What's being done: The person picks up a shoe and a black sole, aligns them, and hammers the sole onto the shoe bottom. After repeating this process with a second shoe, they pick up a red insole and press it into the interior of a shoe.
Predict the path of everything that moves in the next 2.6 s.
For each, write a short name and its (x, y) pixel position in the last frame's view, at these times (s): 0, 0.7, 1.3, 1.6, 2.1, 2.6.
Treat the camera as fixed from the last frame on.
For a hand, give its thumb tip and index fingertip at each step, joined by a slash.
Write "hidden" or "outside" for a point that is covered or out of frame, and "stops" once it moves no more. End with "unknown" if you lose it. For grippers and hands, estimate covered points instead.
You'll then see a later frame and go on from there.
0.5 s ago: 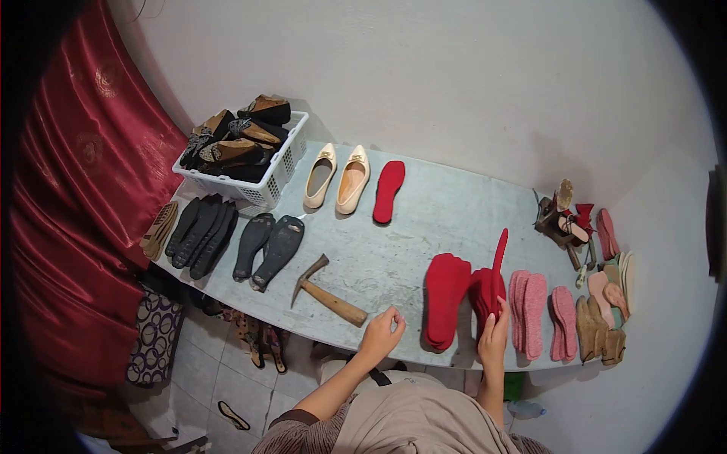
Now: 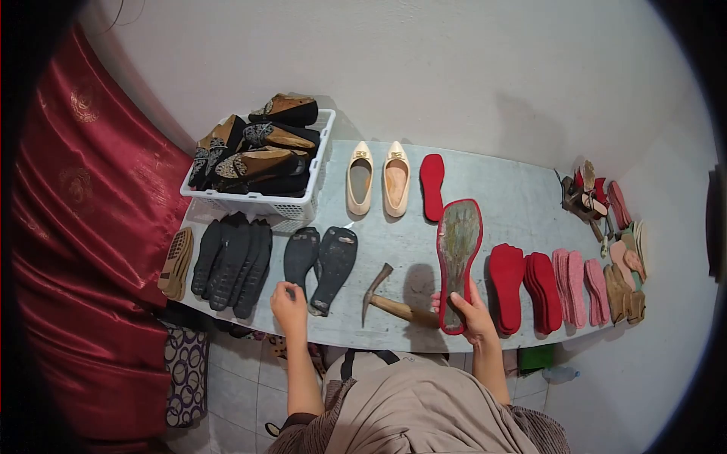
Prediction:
red insole with gray underside: (458, 263) (401, 253) (398, 270) (386, 274) (379, 273) (388, 260)
black ribbed sole with red logo: (235, 257) (226, 254) (250, 238) (348, 255) (340, 257) (357, 263)
left hand: (295, 287)/(292, 289) (237, 269)/(224, 257) (240, 250)/(258, 245) (332, 262)/(349, 255) (326, 262)/(343, 254) (339, 270)/(353, 261)
right hand: (452, 295)/(454, 273) (396, 273)/(401, 258) (410, 276)/(388, 279) (391, 280)/(379, 273) (386, 281)/(372, 273) (384, 284)/(375, 273)

